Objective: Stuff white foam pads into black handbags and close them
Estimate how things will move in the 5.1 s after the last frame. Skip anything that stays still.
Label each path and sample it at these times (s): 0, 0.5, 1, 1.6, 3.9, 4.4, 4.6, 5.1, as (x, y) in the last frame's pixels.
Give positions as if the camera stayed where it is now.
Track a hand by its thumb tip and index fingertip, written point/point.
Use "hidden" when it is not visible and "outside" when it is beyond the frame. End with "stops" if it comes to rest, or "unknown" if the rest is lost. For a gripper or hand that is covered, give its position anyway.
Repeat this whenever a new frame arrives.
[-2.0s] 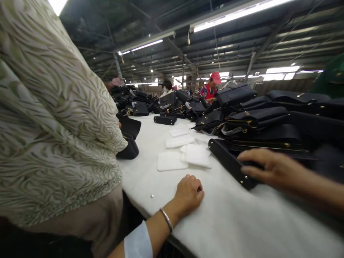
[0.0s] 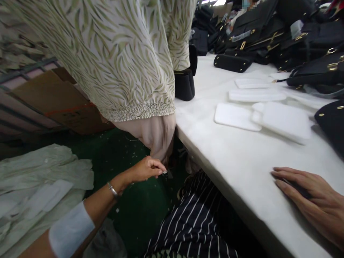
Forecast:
black handbag with wrapped handle: (333, 128) (333, 128) (333, 128) (333, 128) (333, 128) (333, 128) (333, 128) outside
small white scrap: (164, 173) (143, 165) hidden hidden hidden hidden hidden hidden
left hand: (164, 171)/(165, 170) (143, 165)/(140, 166) (144, 165)/(146, 165) (252, 123)/(244, 130) (207, 125)/(201, 115) (234, 105)/(224, 110) (267, 114)/(253, 118) outside

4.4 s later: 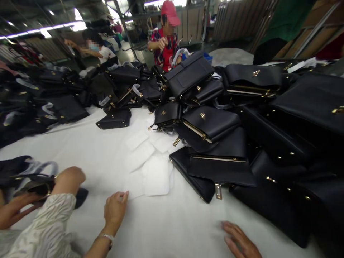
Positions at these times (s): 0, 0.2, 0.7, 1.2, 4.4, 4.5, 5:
black handbag with wrapped handle: (192, 176) (192, 176) (191, 179) (177, 197) (197, 251) (197, 252) (191, 255)
left hand: (128, 194)/(125, 198) (146, 197)/(144, 198) (187, 171)/(188, 172) (172, 190)/(170, 183) (202, 246)/(204, 228) (200, 254)/(195, 243) (175, 223)/(181, 209)
right hand: (228, 228)/(224, 214) (228, 192)/(220, 189) (207, 180)/(208, 187) (214, 212)/(203, 197) (187, 233)/(180, 225) (198, 235)/(188, 226) (204, 249)/(193, 215)

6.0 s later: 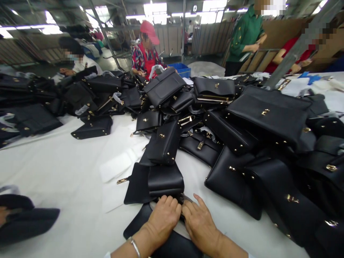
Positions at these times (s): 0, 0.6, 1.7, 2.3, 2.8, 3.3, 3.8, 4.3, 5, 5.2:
black handbag with wrapped handle: (164, 235) (171, 243) (174, 242) (174, 244) (173, 238) (173, 242) (172, 243) (170, 238) stops
left hand: (176, 212)/(177, 213) (173, 210)/(177, 208) (174, 208)/(178, 210) (179, 213)/(179, 211) (181, 210)/(181, 208) (185, 214)/(184, 211) (190, 225)/(185, 215) (184, 216)/(182, 214) (183, 214)/(182, 212) (183, 213)/(183, 212)
right hand: (187, 216)/(179, 210) (189, 214)/(183, 210) (194, 224)/(183, 212) (190, 215)/(185, 210) (192, 226)/(186, 210) (197, 226)/(188, 206) (201, 224)/(199, 215) (197, 218)/(191, 215) (186, 214)/(185, 213) (191, 208)/(192, 212)

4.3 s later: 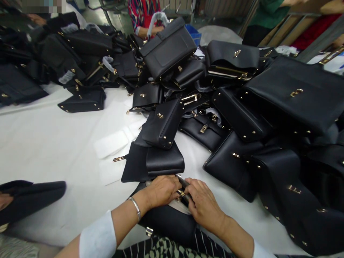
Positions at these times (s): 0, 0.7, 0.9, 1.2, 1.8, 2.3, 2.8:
black handbag with wrapped handle: (166, 215) (169, 216) (167, 215) (167, 216) (165, 219) (165, 219) (163, 201)
left hand: (180, 196)/(178, 193) (180, 193)/(179, 191) (180, 193)/(179, 192) (180, 194)/(179, 191) (180, 196)/(178, 192) (177, 199)/(176, 194) (147, 167)/(150, 169)
right hand: (193, 198)/(188, 195) (183, 195)/(182, 193) (188, 189)/(188, 192) (187, 197)/(191, 195) (188, 198)/(190, 198) (202, 202)/(204, 201) (159, 126)/(179, 119)

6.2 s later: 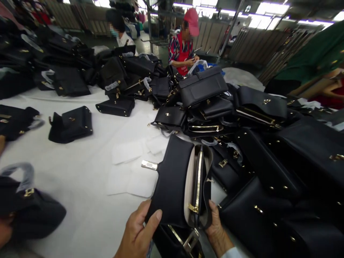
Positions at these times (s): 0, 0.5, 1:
black handbag with wrapped handle: (177, 242) (180, 239) (182, 237)
black handbag with gold zipper: (182, 183) (196, 179) (335, 117)
right hand: (207, 199)/(198, 200) (232, 195)/(221, 191) (286, 171)/(266, 163)

